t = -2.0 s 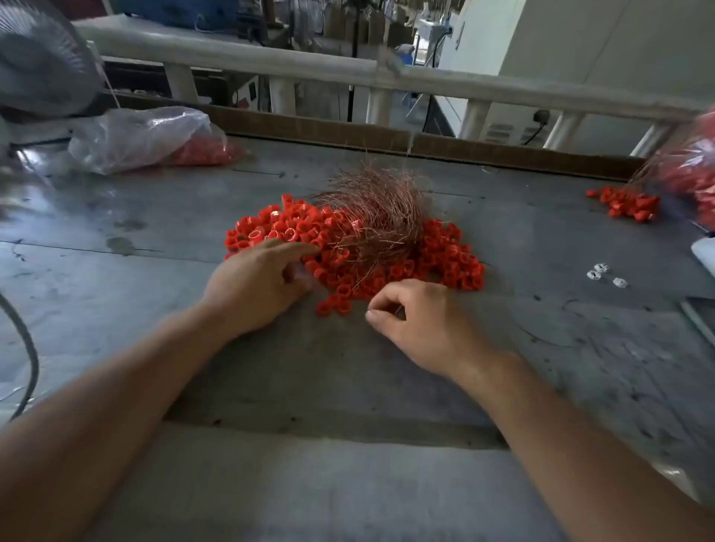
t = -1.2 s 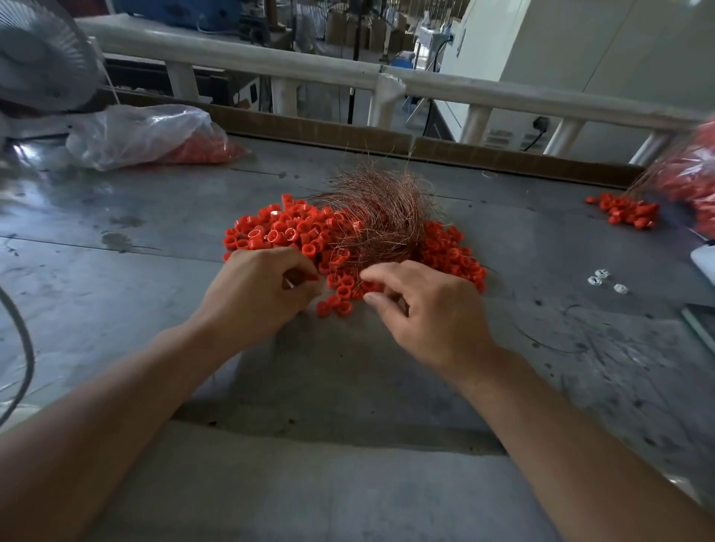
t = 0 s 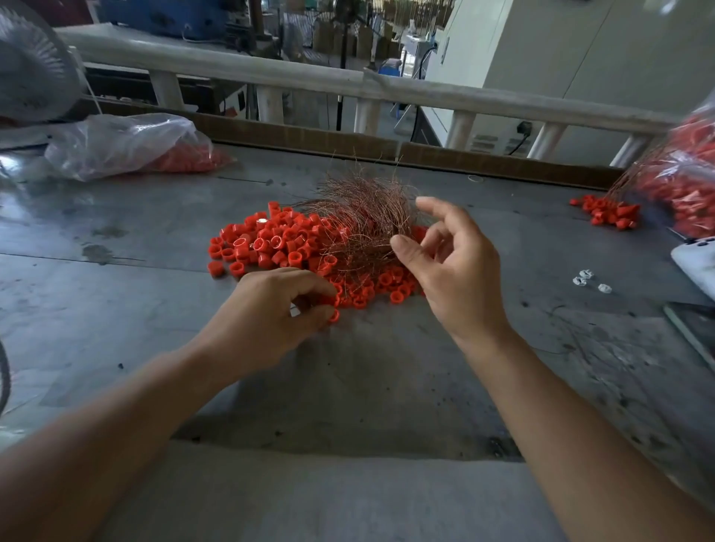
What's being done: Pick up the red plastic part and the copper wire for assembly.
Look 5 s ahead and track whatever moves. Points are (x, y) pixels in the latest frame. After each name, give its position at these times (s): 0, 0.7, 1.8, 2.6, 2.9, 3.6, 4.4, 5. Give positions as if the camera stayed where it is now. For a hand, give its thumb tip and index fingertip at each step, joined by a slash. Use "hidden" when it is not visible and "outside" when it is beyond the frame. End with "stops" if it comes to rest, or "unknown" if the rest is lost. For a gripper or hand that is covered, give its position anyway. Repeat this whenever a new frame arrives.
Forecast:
red plastic cap: (325, 302) (323, 302) (336, 291) (339, 298) (343, 294) (347, 295) (346, 305) (364, 330)
thin copper wire: hidden (429, 204) (354, 285) (352, 295) (326, 291) (362, 294) (368, 312) (396, 369)
left hand: (328, 311)/(338, 295) (327, 313)/(337, 296) (338, 321)/(358, 272) (345, 327)/(353, 294) (348, 332)/(359, 283) (330, 316)/(354, 280) (339, 316)/(360, 289) (351, 353)/(374, 335)
right hand: (390, 234)/(408, 202) (441, 211)/(445, 191) (354, 300)/(344, 289) (342, 301)/(369, 294) (348, 298)/(376, 290) (355, 299)/(383, 287) (348, 317)/(376, 293) (398, 287)/(408, 296)

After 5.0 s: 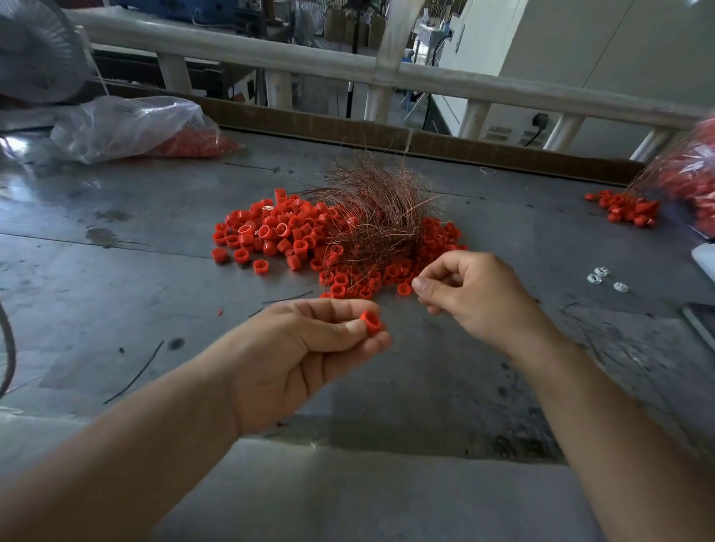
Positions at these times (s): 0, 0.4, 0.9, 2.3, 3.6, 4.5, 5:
red plastic cap: (370, 322) (346, 316) (347, 312) (346, 297) (345, 304) (347, 318) (358, 323)
thin copper wire: (402, 363) (390, 360) (410, 365) (398, 343) (390, 345) (386, 355) (388, 368)
red plastic insert: (403, 289) (403, 287) (381, 282) (363, 289) (354, 301) (351, 317) (362, 322)
left hand: (356, 345)/(380, 327) (336, 333)/(357, 317) (336, 329)/(361, 312) (340, 314)/(358, 298) (345, 321)/(358, 301) (339, 334)/(363, 315) (351, 331)/(364, 281)
right hand: (406, 279)/(416, 289) (398, 284)/(397, 271) (388, 286)/(376, 280) (354, 304)/(355, 278) (343, 315)/(340, 286) (340, 331)/(339, 299) (337, 339)/(327, 317)

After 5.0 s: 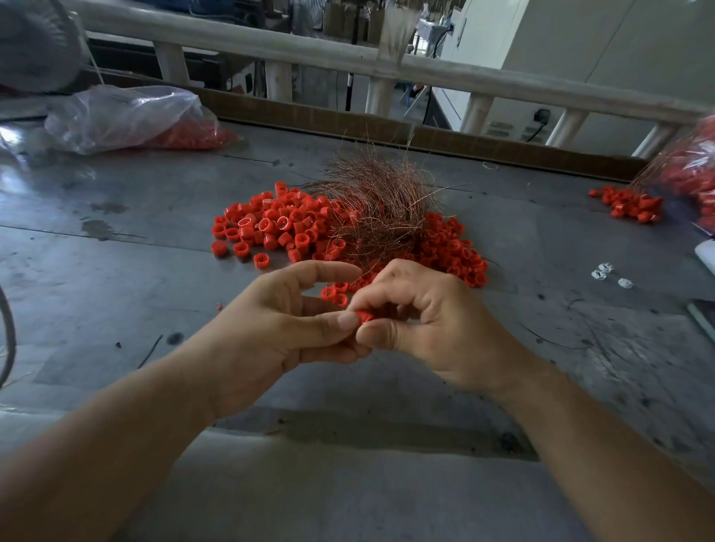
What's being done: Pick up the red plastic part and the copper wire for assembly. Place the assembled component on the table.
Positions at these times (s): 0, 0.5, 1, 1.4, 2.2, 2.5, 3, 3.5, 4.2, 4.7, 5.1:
red plastic cap: (363, 317) (358, 314) (362, 298) (362, 294) (370, 300) (368, 314) (347, 302) (300, 374) (307, 394) stops
thin copper wire: (392, 363) (395, 378) (413, 377) (403, 356) hidden hidden hidden (357, 369) (388, 397) stops
red plastic insert: (368, 316) (367, 308) (367, 299) (366, 295) (374, 300) (372, 313) hidden hidden hidden hidden hidden
red plastic cap: (261, 260) (261, 260) (261, 260) (261, 260) (261, 260) (261, 260) (261, 260) (262, 260) (263, 260) (329, 281) (338, 287)
left hand: (356, 325)/(368, 275) (378, 319)/(391, 265) (368, 311)/(388, 279) (362, 312)/(378, 289) (372, 316)/(369, 244) (393, 340)/(379, 236) (343, 297)/(367, 287) (270, 280)/(295, 284) (263, 259)/(266, 252) (330, 291)/(344, 282) (341, 297)/(352, 290)
right hand: (342, 333)/(331, 311) (339, 330)/(338, 330) (355, 318)/(358, 305) (352, 302)/(360, 286) (353, 295)/(337, 296) (349, 317)/(346, 324) (342, 341)/(345, 309) (360, 364)/(356, 371) (354, 352)/(383, 367) (406, 258)/(406, 240) (397, 255)/(400, 234)

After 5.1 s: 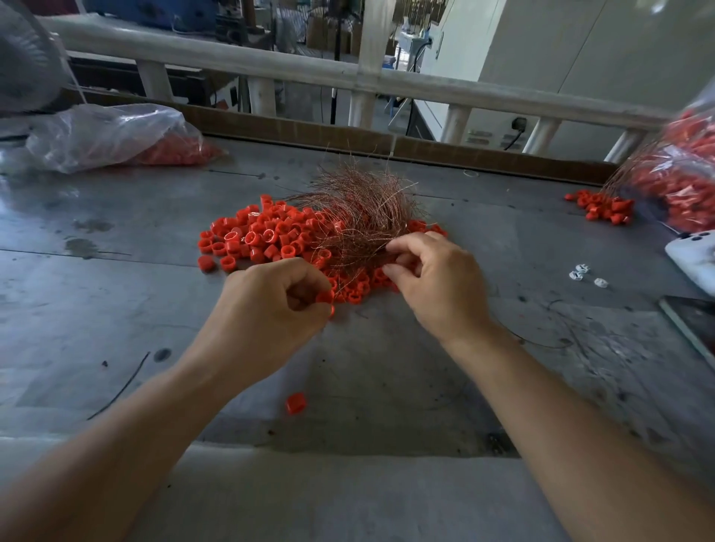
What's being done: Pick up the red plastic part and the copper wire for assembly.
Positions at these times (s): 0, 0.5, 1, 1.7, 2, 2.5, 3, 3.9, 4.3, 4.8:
red plastic cap: (323, 297) (333, 305) (336, 307) (327, 279) (326, 288) (329, 275) (345, 276) (344, 283) (353, 275) (350, 276)
thin copper wire: hidden hidden (405, 226) (372, 277) (357, 292) (368, 265) (373, 270) (360, 284) (370, 280) (368, 281)
left hand: (327, 307)/(337, 299) (337, 312)/(350, 310) (339, 315)/(355, 308) (357, 309)/(358, 268) (362, 307)/(369, 293) (345, 300)/(357, 259) (346, 307)/(355, 266) (357, 310)/(363, 273) (340, 300)/(365, 253) (339, 296)/(363, 258)
right hand: (382, 264)/(383, 243) (393, 249)/(399, 239) (414, 221)/(403, 209) (368, 270)/(389, 251) (352, 293)/(370, 276) (381, 262)/(374, 255) (378, 265)/(377, 269) (357, 284)/(357, 290) (370, 276)/(370, 283) (368, 282)/(362, 288)

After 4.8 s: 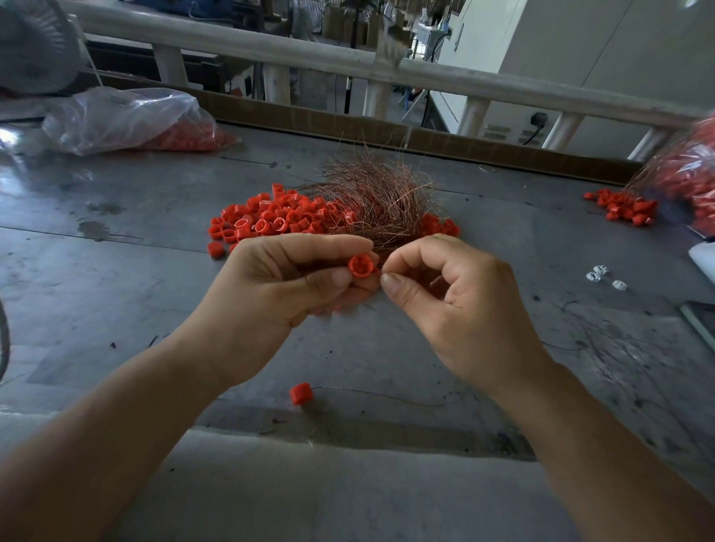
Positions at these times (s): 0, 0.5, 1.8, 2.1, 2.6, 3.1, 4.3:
red plastic cap: (361, 265) (363, 277) (363, 282) (361, 283) (363, 287) (364, 288) (358, 285)
thin copper wire: (379, 272) (388, 297) (391, 376) (384, 366) (383, 369) (383, 370) (371, 372)
red plastic insert: hidden hidden (465, 244) (424, 260) (400, 273) (397, 273) (369, 282)
left hand: (349, 285)/(375, 247) (352, 297)/(379, 266) (354, 298)/(377, 275) (348, 300)/(376, 279) (350, 304)/(379, 281) (349, 303)/(378, 283) (353, 301)/(371, 278)
right hand: (379, 273)/(372, 278) (366, 306)/(394, 277) (469, 235)/(451, 242) (417, 262)/(404, 253) (406, 279)/(383, 268) (400, 278)/(376, 263) (359, 297)/(356, 270)

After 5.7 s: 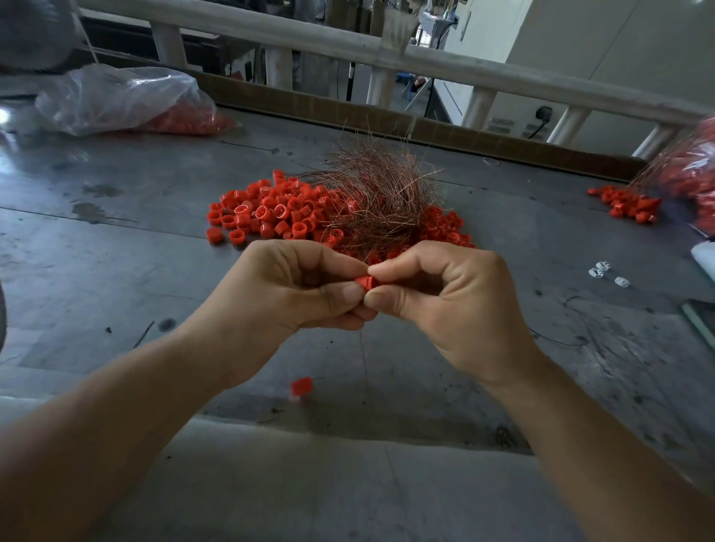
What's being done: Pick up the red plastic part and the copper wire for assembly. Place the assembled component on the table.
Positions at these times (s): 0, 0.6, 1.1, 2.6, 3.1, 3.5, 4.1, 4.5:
red plastic cap: (363, 284) (377, 300) (371, 290) (333, 288) (293, 377) stops
thin copper wire: (364, 363) (389, 374) (398, 375) (371, 290) (347, 371) (392, 388) stops
red plastic insert: (371, 283) (381, 299) (376, 290) hidden hidden hidden hidden hidden
red plastic cap: (214, 235) (214, 235) (214, 235) (214, 235) (241, 232) (260, 229) (287, 226) (306, 237)
left hand: (359, 303)/(378, 283) (401, 339)/(394, 242) (394, 331)/(390, 236) (326, 293)/(366, 264) (263, 250)/(278, 237) (236, 245)/(235, 213) (289, 229)/(295, 218) (314, 248)/(325, 227)
right hand: (357, 295)/(357, 265) (360, 313)/(349, 301) (356, 305)/(349, 294) (358, 306)/(365, 307) (342, 360)/(337, 362) (339, 351)/(345, 352) (430, 264)/(434, 260) (442, 270)/(444, 275)

